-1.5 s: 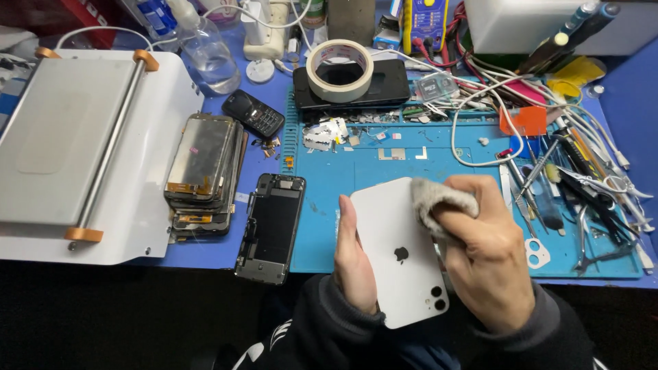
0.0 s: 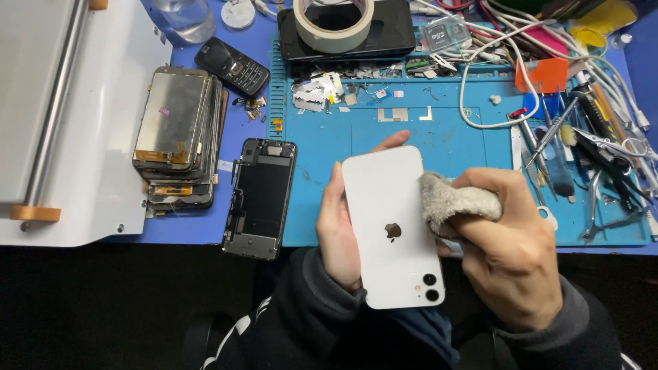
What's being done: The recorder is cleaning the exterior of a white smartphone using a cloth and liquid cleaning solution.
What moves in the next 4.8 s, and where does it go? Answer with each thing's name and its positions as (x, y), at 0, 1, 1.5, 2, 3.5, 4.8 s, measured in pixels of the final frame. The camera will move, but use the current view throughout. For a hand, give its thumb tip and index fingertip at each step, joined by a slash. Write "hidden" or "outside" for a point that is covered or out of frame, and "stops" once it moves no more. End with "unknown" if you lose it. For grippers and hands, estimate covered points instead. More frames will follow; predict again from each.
white smartphone: (393, 228) (411, 251) (410, 250) (412, 286) (412, 326) (421, 321)
light grey cleaning cloth: (454, 203) (431, 200) (468, 202) hidden (457, 272) (560, 299)
left hand: (337, 162)/(411, 141) (373, 187)/(446, 209) (367, 187)/(437, 212) (359, 227)/(451, 229) (372, 255)/(437, 281) (384, 275)/(453, 300)
right hand: (458, 222)/(447, 203) (458, 225)/(454, 217) (467, 222)/(470, 220) unknown

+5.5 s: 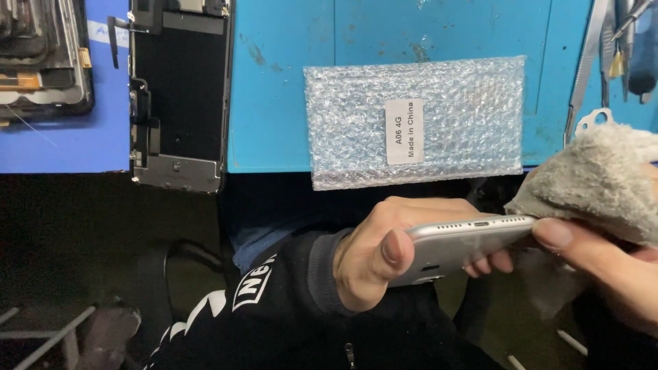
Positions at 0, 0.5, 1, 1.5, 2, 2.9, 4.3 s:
white smartphone: (450, 255) (437, 252) (429, 257) (420, 245) (426, 247) (419, 243) (417, 240)
light grey cleaning cloth: (596, 185) (549, 158) (530, 171) (515, 180) (475, 177) (462, 178) (474, 180)
left hand: (385, 229)/(493, 249) (389, 219)/(484, 239) (372, 155)/(478, 215) (378, 159)/(466, 195) (380, 159)/(472, 199) (375, 152)/(464, 197) (368, 149)/(460, 188)
right hand: (542, 227)/(534, 198) (494, 226)/(511, 195) unknown

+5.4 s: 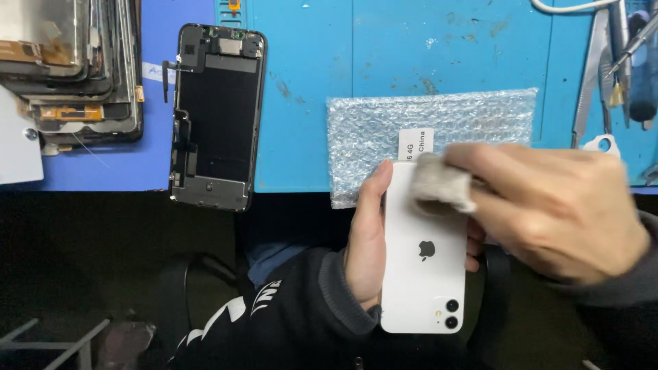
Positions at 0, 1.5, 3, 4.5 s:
white smartphone: (426, 249) (447, 273) (375, 174) (387, 168)
light grey cleaning cloth: (440, 186) (489, 147) (538, 230) (544, 236)
left hand: (380, 163)/(468, 200) (410, 172)/(506, 235) (228, 182)/(384, 102) (215, 150)/(406, 80)
right hand: (476, 198)/(465, 182) (459, 205)/(461, 177) (500, 219)/(520, 206) (520, 224)/(536, 208)

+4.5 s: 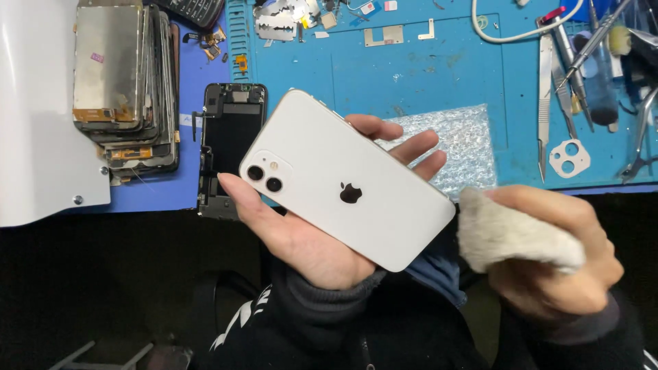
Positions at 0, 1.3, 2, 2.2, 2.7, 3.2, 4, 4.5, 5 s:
white smartphone: (347, 182) (340, 178) (326, 169) (330, 170) (328, 169) (324, 167) (340, 173) (329, 169) (323, 168)
light grey cleaning cloth: (509, 234) (446, 206) (482, 221) (480, 218) (470, 212) (462, 215) (460, 211) (449, 207) (445, 207)
left hand: (220, 179)/(347, 117) (219, 184)/(334, 120) (203, 182)/(323, 97) (208, 181)/(337, 111) (217, 172)/(343, 110) (211, 179)/(335, 109) (222, 182)/(346, 113) (210, 189)/(331, 115) (203, 188)/(326, 107)
right hand: (490, 226)/(496, 209) (451, 217)/(442, 197) (448, 226)/(471, 207) (443, 218)/(461, 196) (448, 216)/(455, 196) (449, 207)/(446, 193) (442, 219)/(443, 196) (438, 209)/(434, 189) (433, 208)/(433, 190)

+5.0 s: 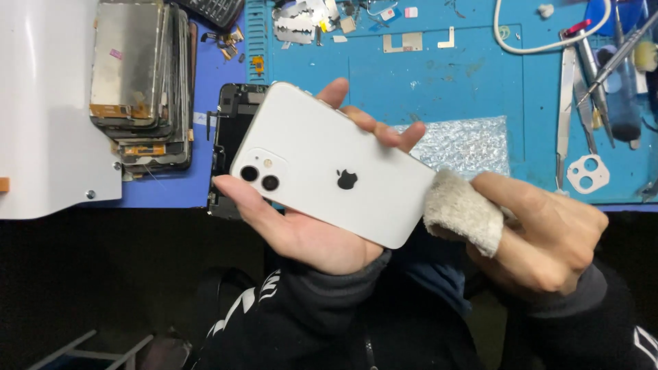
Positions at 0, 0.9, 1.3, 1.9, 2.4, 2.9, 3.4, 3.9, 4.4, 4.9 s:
white smartphone: (337, 166) (368, 170) (400, 160) (373, 160) (383, 171) (407, 180) (397, 176) (404, 182) stops
light grey cleaning cloth: (461, 211) (482, 192) (513, 191) (490, 238) (499, 216) (502, 196) (479, 158) (488, 155) (490, 162) (491, 156)
left hand: (216, 184)/(343, 105) (252, 133)/(366, 88) (400, 118)/(402, 97) (381, 137)/(377, 104) (399, 158)/(394, 122) (429, 167)/(431, 146) (424, 163)/(429, 140) (433, 172)/(439, 152) stops
right hand: (447, 211)/(449, 193) (459, 222)/(452, 204) (476, 208)/(484, 190) (466, 244)/(473, 219) (475, 216)/(479, 200) (475, 194)/(482, 173) (483, 174)/(460, 145) (483, 169)/(469, 143) (491, 186)/(474, 148) (489, 175)/(472, 141)

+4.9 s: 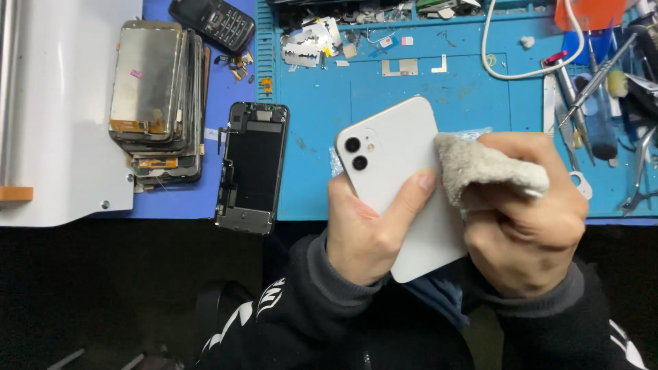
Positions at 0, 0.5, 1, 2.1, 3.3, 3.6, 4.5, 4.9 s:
white smartphone: (407, 189) (381, 172) (406, 198) (359, 176) (416, 227) (424, 233) (409, 273) (418, 278)
light grey cleaning cloth: (483, 169) (490, 233) (481, 149) (502, 286) (505, 148) (557, 116) (540, 247) (510, 246)
left hand: (433, 179)/(437, 161) (399, 154)/(407, 128) (425, 190)/(428, 165) (358, 154)/(358, 114) (435, 227)/(433, 181) (447, 232)/(456, 190) (365, 225)/(450, 281) (381, 230)/(454, 263)
right hand: (482, 186)/(466, 155) (490, 250)/(482, 224) (470, 173)/(461, 150) (510, 305)/(495, 279) (460, 168)/(478, 147) (509, 137)/(507, 152) (528, 254)/(510, 234) (513, 266)/(502, 243)

